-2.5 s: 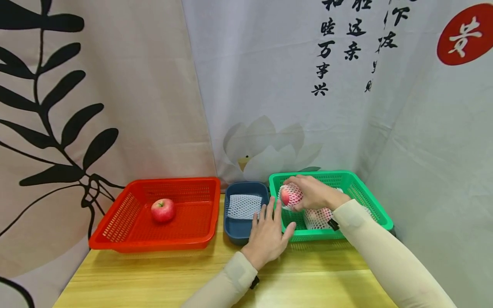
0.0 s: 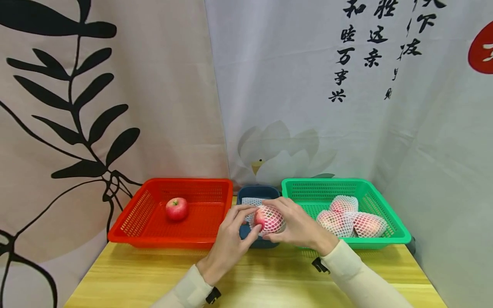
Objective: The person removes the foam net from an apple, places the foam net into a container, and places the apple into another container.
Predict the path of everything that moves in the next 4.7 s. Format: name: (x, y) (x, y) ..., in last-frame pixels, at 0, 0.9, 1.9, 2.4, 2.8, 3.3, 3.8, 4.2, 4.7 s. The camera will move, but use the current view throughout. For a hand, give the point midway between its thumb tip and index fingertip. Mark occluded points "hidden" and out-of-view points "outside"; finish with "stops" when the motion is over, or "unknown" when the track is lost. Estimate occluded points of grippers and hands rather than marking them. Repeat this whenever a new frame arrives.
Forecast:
red apple: (267, 220) (267, 230) (267, 266) (267, 270) (267, 269) (268, 261) stops
white foam net: (270, 220) (268, 230) (268, 266) (269, 271) (270, 270) (271, 261) (273, 259) (276, 259) (277, 259)
left hand: (256, 218) (255, 228) (255, 264) (254, 266) (254, 263) (255, 259) (259, 257) (265, 259) (269, 260)
right hand: (258, 220) (256, 230) (256, 267) (258, 272) (259, 270) (260, 260) (259, 257) stops

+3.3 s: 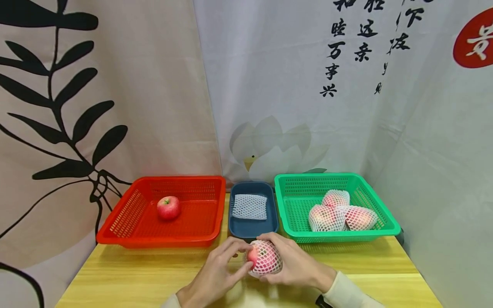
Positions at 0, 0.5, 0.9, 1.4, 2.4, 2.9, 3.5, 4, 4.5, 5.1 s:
red apple: (262, 258) (261, 256) (259, 257) (258, 257) (252, 247) (249, 243) stops
white foam net: (265, 258) (266, 256) (270, 255) (271, 256) (271, 244) (269, 240) (268, 237) (269, 233) (269, 227) (267, 219)
left hand: (248, 257) (252, 254) (259, 256) (262, 257) (257, 247) (253, 244) stops
right hand: (253, 258) (253, 254) (256, 253) (255, 251) (261, 244) (265, 236) (265, 229) (264, 224) (262, 216) (259, 208)

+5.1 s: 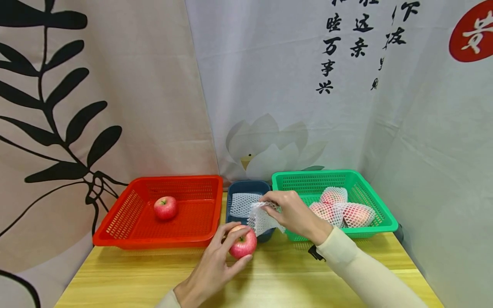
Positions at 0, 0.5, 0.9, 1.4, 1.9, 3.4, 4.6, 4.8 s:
red apple: (243, 243) (243, 244) (242, 243) (237, 241) (234, 239) (235, 239) (222, 230) (214, 226)
white foam net: (264, 218) (260, 211) (253, 205) (247, 200) (246, 194) (243, 208) stops
left hand: (247, 243) (247, 244) (246, 244) (241, 243) (237, 240) (239, 240) (225, 229) (217, 225)
right hand: (256, 207) (253, 200) (248, 195) (243, 187) (240, 180) (242, 218) stops

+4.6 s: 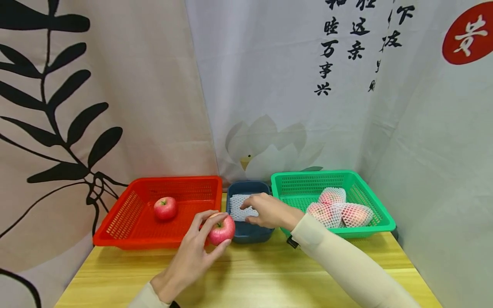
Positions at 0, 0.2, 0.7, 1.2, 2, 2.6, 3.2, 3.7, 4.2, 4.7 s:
red apple: (221, 229) (213, 226) (196, 211) (192, 196) (196, 188) (194, 192) (191, 202) (190, 203) stops
left hand: (224, 228) (217, 224) (198, 209) (192, 191) (196, 183) (194, 189) (191, 197) (193, 196) (204, 191) (222, 191)
right hand: (239, 215) (241, 216) (251, 210) (266, 204) (279, 201) (286, 199) (291, 197) (294, 197) (295, 195) (301, 193)

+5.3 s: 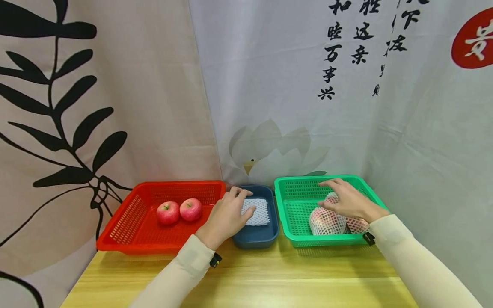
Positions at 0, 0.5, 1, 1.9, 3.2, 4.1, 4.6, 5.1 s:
apple wrapped in white foam net: (334, 202) (334, 202) (334, 202) (332, 201) (330, 200) (329, 196) (328, 194) (323, 191)
left hand: (249, 201) (267, 205) (278, 210) (289, 216) (288, 212) unknown
right hand: (314, 194) (320, 190) (323, 190) (326, 195) (324, 206) (322, 194) (321, 189) (318, 188)

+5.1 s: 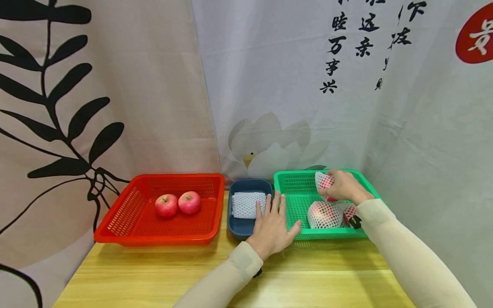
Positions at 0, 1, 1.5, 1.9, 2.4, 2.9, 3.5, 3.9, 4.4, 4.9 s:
apple wrapped in white foam net: (326, 186) (316, 184) (310, 188) (305, 190) (300, 191) (296, 188) (287, 194) (282, 201) (276, 213) (271, 229)
right hand: (318, 183) (307, 183) (302, 187) (298, 190) (295, 189) (293, 187) (283, 193) (277, 199) (269, 213) (265, 229)

